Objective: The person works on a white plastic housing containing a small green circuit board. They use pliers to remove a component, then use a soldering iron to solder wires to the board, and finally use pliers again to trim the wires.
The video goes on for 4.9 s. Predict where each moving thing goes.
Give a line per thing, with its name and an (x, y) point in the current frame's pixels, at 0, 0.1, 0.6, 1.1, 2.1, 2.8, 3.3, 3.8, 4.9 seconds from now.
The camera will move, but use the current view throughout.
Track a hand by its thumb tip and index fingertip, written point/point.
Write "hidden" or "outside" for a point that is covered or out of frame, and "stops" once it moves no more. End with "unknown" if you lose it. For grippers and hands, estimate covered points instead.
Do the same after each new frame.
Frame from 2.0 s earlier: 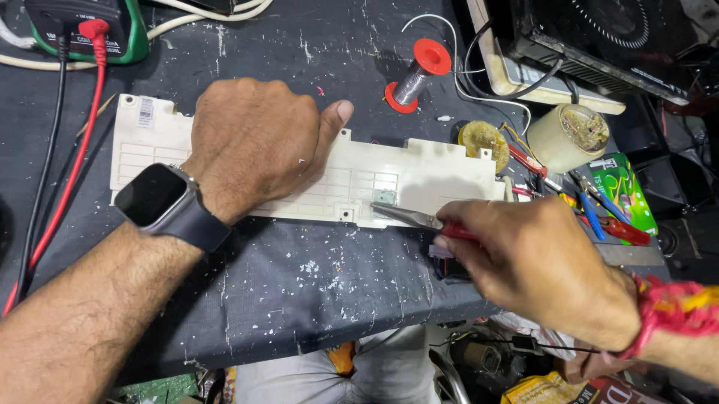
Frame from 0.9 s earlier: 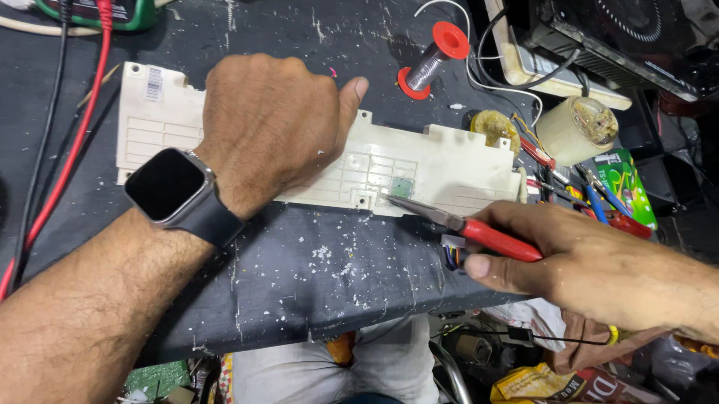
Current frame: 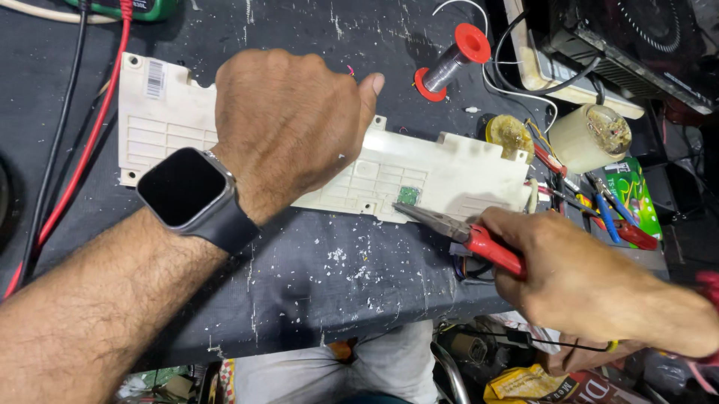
red-handled needle-nose pliers: (472, 236) (465, 234) (459, 236) (456, 232) (471, 233) (473, 222) (459, 222) (456, 226) (456, 231)
left hand: (377, 86)/(311, 136) (375, 83)/(310, 131) (373, 89)/(307, 134) (369, 88)/(304, 133) stops
right hand: (495, 279)/(490, 249) (494, 277)/(483, 242) (489, 260)/(479, 222) (472, 255)/(477, 215) (507, 256)/(494, 230) (479, 253)/(513, 243) (473, 251)/(485, 234) (472, 253)/(482, 228) (480, 251)/(476, 224)

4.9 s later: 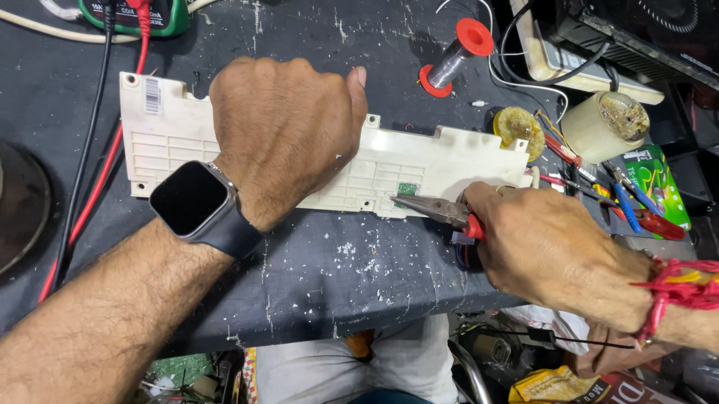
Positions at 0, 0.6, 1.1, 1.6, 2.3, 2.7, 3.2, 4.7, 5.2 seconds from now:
white plastic housing with green circuit board: (328, 159) (335, 153) (333, 147) (335, 149) (339, 150) (350, 146) (347, 149) (337, 151) (347, 154)
red-handled needle-nose pliers: (467, 220) (462, 215) (464, 202) (470, 193) (470, 206) (471, 273) (452, 249) (510, 241) (583, 245)
small white plastic fragment: hidden (392, 191) (392, 191) (394, 185) (397, 197) (394, 195) (389, 200) (442, 231) (536, 209)
left hand: (363, 79)/(307, 132) (354, 71)/(306, 115) (363, 69)/(302, 116) (374, 74)/(305, 121) (389, 80)/(315, 113) (397, 93)/(320, 109) (401, 105)/(322, 113) (377, 83)/(300, 127) (385, 85)/(313, 114)
right hand: (492, 239)/(488, 213) (476, 226)/(482, 202) (477, 222)/(479, 181) (507, 205)/(496, 164) (515, 224)/(521, 201) (475, 289)/(479, 312) (456, 251)/(468, 296) (522, 263)/(528, 227) (568, 262)/(596, 242)

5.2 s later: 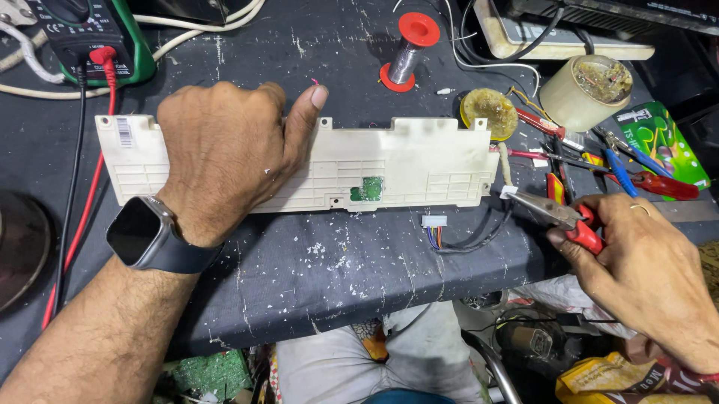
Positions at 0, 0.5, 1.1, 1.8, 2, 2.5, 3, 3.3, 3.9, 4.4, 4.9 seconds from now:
white plastic housing with green circuit board: (303, 165) (300, 163) (296, 163) (300, 160) (297, 158) (298, 164) (302, 162) (305, 160) (295, 169) (299, 173) (286, 171)
red-handled needle-nose pliers: (574, 221) (580, 218) (612, 199) (585, 212) (586, 207) (594, 204) (588, 203) (671, 161) (586, 143) (609, 157) (609, 157)
small white plastic fragment: (509, 192) (520, 192) (535, 175) (525, 167) (525, 167) (525, 167) (525, 167) (525, 167) (525, 167) hidden hidden
left hand: (325, 95)/(266, 132) (343, 124)/(284, 136) (355, 179)/(299, 146) (330, 181)/(315, 111) (349, 182)/(315, 119) (337, 189)/(319, 98) (313, 219)/(313, 98) (295, 221)/(307, 113) (315, 228)/(334, 125) (319, 233)/(334, 129) (320, 236)/(324, 132)
right hand: (560, 241)/(588, 216) (579, 251)/(602, 206) (595, 210)/(624, 209) (582, 239)/(609, 217) (581, 230)/(608, 210) (587, 219)/(601, 196) (611, 218)/(617, 208) (662, 182)/(681, 165) (585, 155)/(601, 148) (515, 174)/(521, 161) (512, 173)/(518, 158)

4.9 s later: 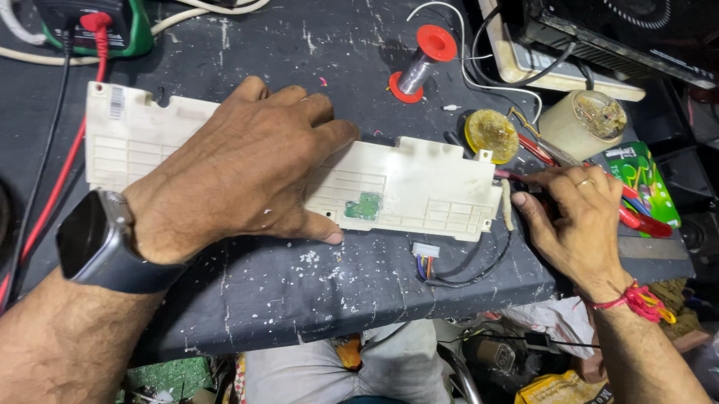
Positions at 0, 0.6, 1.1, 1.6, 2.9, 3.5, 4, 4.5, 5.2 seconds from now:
white plastic housing with green circuit board: (301, 173) (298, 176) (295, 171) (284, 178) (280, 173) (279, 171) stops
small thin metal blade: hidden hidden (530, 192) (440, 213) (362, 209) hidden hidden hidden hidden
left hand: (329, 246)/(347, 137) (303, 244)/(320, 137) (321, 243)/(335, 130) (330, 251)/(344, 138) (330, 254)/(341, 146) (323, 246)/(340, 149) (315, 241)/(342, 143) stops
right hand: (520, 201)/(529, 187) (518, 209)/(519, 193) (542, 194)/(545, 175) (461, 210)/(466, 171) (388, 225)/(371, 207) (392, 239)/(352, 218) (384, 240)/(347, 217) (390, 233)/(354, 215) (403, 240)/(368, 215)

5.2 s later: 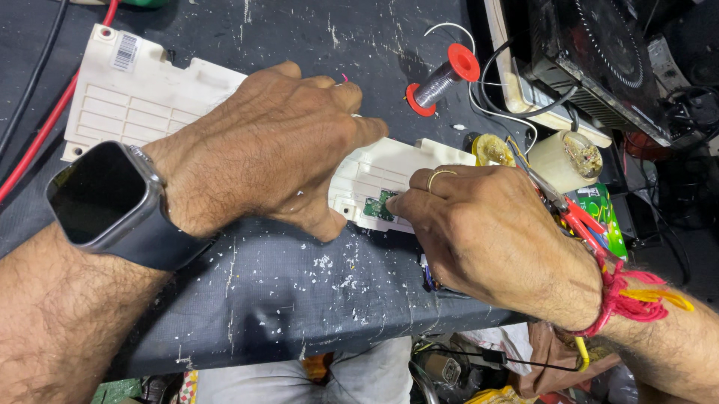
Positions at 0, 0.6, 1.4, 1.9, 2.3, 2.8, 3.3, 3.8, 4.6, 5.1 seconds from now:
white plastic housing with green circuit board: (303, 148) (305, 149) (302, 154) (299, 152) (302, 151) (297, 150) (296, 152) (296, 149) (299, 153) (303, 170)
small thin metal blade: hidden hidden (386, 217) hidden hidden hidden hidden hidden hidden (408, 199)
left hand: (328, 234)/(375, 139) (329, 236)/(375, 141) (331, 234)/(368, 138) (331, 238)/(360, 146) (328, 241)/(358, 145) (322, 239)/(358, 143) (324, 237)/(355, 149) (321, 240)/(352, 150) (328, 235)/(352, 147) (354, 218)/(334, 126)
right hand: (430, 236)/(400, 208) (435, 225)/(412, 202) (408, 235)/(397, 218) (398, 234)/(387, 220) (396, 240)/(384, 229) (394, 236)/(385, 224) (401, 239)/(391, 230) (417, 243)/(401, 230) (436, 229)/(425, 209) (427, 208)/(428, 197)

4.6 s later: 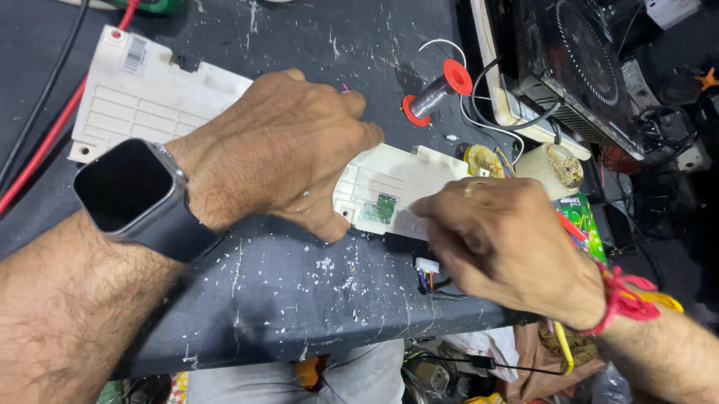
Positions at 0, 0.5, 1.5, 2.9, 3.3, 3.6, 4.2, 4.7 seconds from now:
white plastic housing with green circuit board: (306, 153) (310, 168) (318, 205) (317, 211) stops
small thin metal blade: hidden (410, 198) (396, 194) (396, 198) (392, 198) (390, 203) stops
left hand: (332, 232)/(357, 148) (357, 216)/(340, 127) (357, 218)/(337, 163) (353, 222)/(324, 171) (351, 221)/(324, 172) (351, 220)/(332, 163) (350, 218)/(332, 170) (355, 222)/(337, 164)
right hand: (439, 226)/(428, 206) (427, 207)/(428, 196) (412, 202)/(406, 190) (399, 204)/(407, 202) (395, 203)/(402, 200) (394, 207)/(403, 205) (401, 215)/(408, 213) (402, 214)/(402, 215)

